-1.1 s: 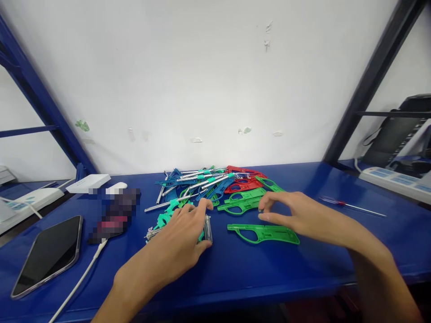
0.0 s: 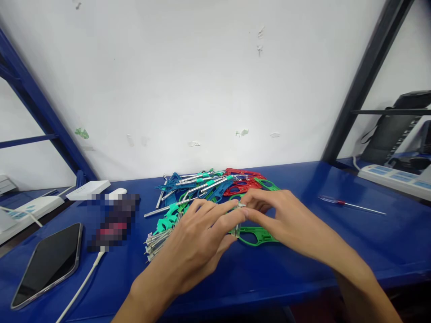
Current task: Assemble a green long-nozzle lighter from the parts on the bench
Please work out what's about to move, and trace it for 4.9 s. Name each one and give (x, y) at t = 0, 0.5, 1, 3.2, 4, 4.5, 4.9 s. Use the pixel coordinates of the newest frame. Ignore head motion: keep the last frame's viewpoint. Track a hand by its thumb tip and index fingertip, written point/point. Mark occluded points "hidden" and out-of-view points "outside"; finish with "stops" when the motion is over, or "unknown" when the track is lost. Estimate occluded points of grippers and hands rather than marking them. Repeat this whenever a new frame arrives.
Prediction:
clear lighter fuel tank: (237, 222) (235, 219) (265, 198) hidden (284, 218) stops
metal nozzle tube with teal collar: hidden hidden hidden hidden (204, 187) (212, 182) (220, 206)
left hand: (231, 233)/(246, 214) (229, 232)/(242, 215) (185, 203)/(194, 196) (173, 218)/(178, 212) unknown
right hand: (237, 209)/(242, 218) (233, 205)/(242, 217) (261, 193)/(266, 199) (254, 217)/(253, 213) (228, 186)/(224, 179) (252, 179)/(232, 175) (253, 204)/(238, 192)

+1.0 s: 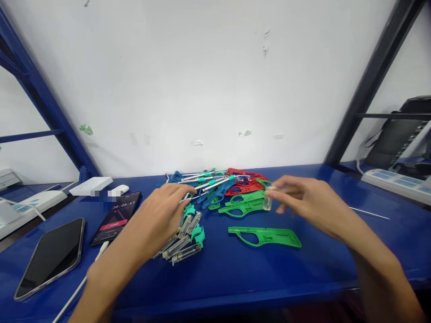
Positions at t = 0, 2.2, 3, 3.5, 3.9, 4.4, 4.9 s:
clear lighter fuel tank: (268, 199) hidden (288, 219) stops
metal nozzle tube with teal collar: hidden hidden (207, 187) (215, 182) (224, 206) (238, 212) (236, 214)
left hand: (188, 202)/(196, 195) (176, 216)/(180, 210) unknown
right hand: (265, 194)/(269, 201) (256, 218)/(255, 214) (230, 187)/(227, 179) (255, 180)/(235, 176) (257, 205)/(243, 192) (267, 213)/(262, 215) (266, 218)/(266, 224)

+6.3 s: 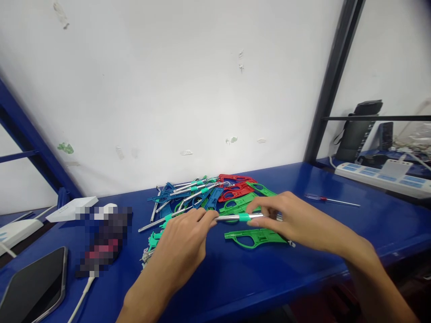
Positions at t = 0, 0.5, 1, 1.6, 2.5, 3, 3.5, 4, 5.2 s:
green lighter shell half: (258, 237) (258, 237) (258, 237) (258, 237) (258, 237) (258, 237) (254, 235) (250, 233) (246, 233)
metal nozzle tube with teal collar: (224, 218) (222, 213) (218, 210) (218, 209) (215, 206) (212, 220) (209, 231) (203, 229) (202, 237)
left hand: (210, 222)/(216, 221) (204, 218)/(213, 218) (201, 216)/(209, 215) (200, 214)/(210, 213) (197, 214)/(205, 211) (193, 223)/(203, 226) (191, 229)/(201, 235) (185, 227)/(192, 232) (182, 239)/(193, 245)
right hand: (247, 220)/(248, 222) (255, 215)/(251, 216) (263, 202)/(261, 207) (263, 204)/(263, 208) (272, 205)/(268, 194) (266, 224)/(260, 219) (262, 237)/(259, 231) (253, 236)/(252, 229) (230, 244)/(230, 234)

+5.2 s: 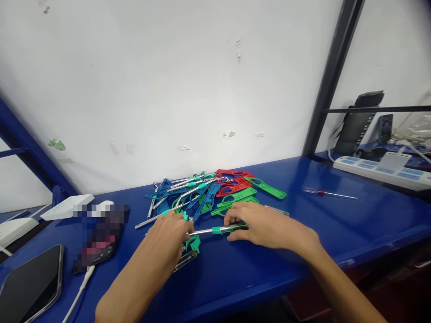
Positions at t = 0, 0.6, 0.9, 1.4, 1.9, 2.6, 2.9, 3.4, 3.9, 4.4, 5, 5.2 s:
green lighter shell half: (244, 228) (247, 225) (251, 216) (254, 220) (253, 216) (249, 227) (246, 230) (247, 228) (244, 227) (243, 225) (247, 220) (247, 221)
metal nozzle tube with teal collar: (199, 232) (201, 223) (204, 215) (205, 213) (204, 210) (201, 231) (197, 233) (198, 233) (196, 234) (195, 232) (197, 226) (198, 226)
left hand: (179, 234)/(190, 240) (180, 224)/(192, 226) (178, 218)/(192, 218) (177, 213)/(193, 211) (183, 211)/(191, 212) (222, 228)/(226, 232) (219, 231)/(229, 235) (217, 231)/(230, 231) (217, 231)/(231, 229) (216, 233)/(228, 232) (221, 227)/(235, 221) (221, 227)/(235, 221)
right hand: (228, 238)/(228, 229) (228, 225)/(233, 223) (231, 217)/(231, 212) (232, 221)/(234, 220) (231, 219)/(233, 217) (226, 237)/(224, 229) (226, 237)/(227, 232) (229, 242)/(216, 211) (223, 234)/(212, 216) (225, 235)/(215, 216) (232, 231)/(220, 207) (233, 232)/(218, 206)

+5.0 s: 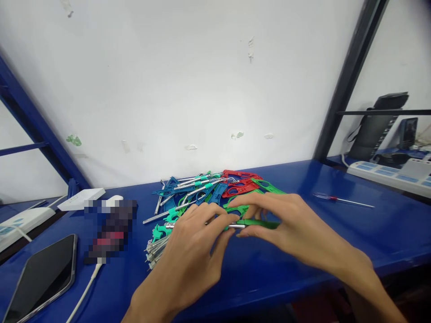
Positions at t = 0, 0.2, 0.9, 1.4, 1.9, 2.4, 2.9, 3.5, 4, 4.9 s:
green lighter shell half: (256, 223) (257, 224) (255, 230) (251, 228) (256, 235) (259, 237) (257, 232) (256, 233) (255, 236) (257, 249)
metal nozzle tube with teal collar: (205, 226) (206, 226) (206, 237) (207, 237) (207, 241) (212, 246) (206, 246) (199, 250) (199, 255) (203, 268)
left hand: (228, 228)/(243, 223) (228, 229)/(243, 223) (230, 236)/(242, 228) (229, 236)/(240, 225) (231, 240)/(241, 239) (236, 243)/(242, 255) (230, 235)/(238, 241) (213, 240)/(217, 262) (218, 241)/(221, 265) (220, 254)/(223, 276)
right hand: (239, 234)/(229, 209) (240, 234)/(227, 207) (238, 243)/(224, 214) (239, 242)/(232, 222) (238, 244)/(226, 223) (240, 249)/(228, 219) (251, 254)/(241, 230) (264, 253)/(254, 235) (262, 254)/(256, 240) (259, 255)/(268, 256)

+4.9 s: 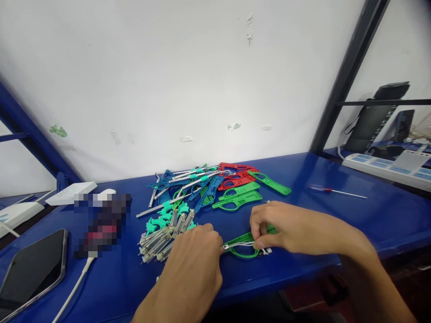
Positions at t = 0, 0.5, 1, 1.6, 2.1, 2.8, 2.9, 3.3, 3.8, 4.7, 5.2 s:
left hand: (214, 245)/(216, 266) (213, 246)/(217, 263) (213, 247)/(216, 269) (214, 245)/(216, 260) (214, 244)/(215, 260) (214, 242)/(219, 258) (214, 241)/(219, 257) (210, 250)/(221, 260) (206, 259)/(225, 257) (177, 210)/(179, 212) (172, 214)/(182, 209)
right hand: (253, 245)/(261, 246) (252, 240)/(260, 244) (250, 239)/(258, 242) (247, 237)/(256, 239) (259, 237)/(252, 223) (277, 249)/(261, 243) (276, 249)/(261, 242) (257, 237)/(257, 240) (253, 228)/(256, 235) (252, 229)/(257, 238) (252, 229)/(258, 239)

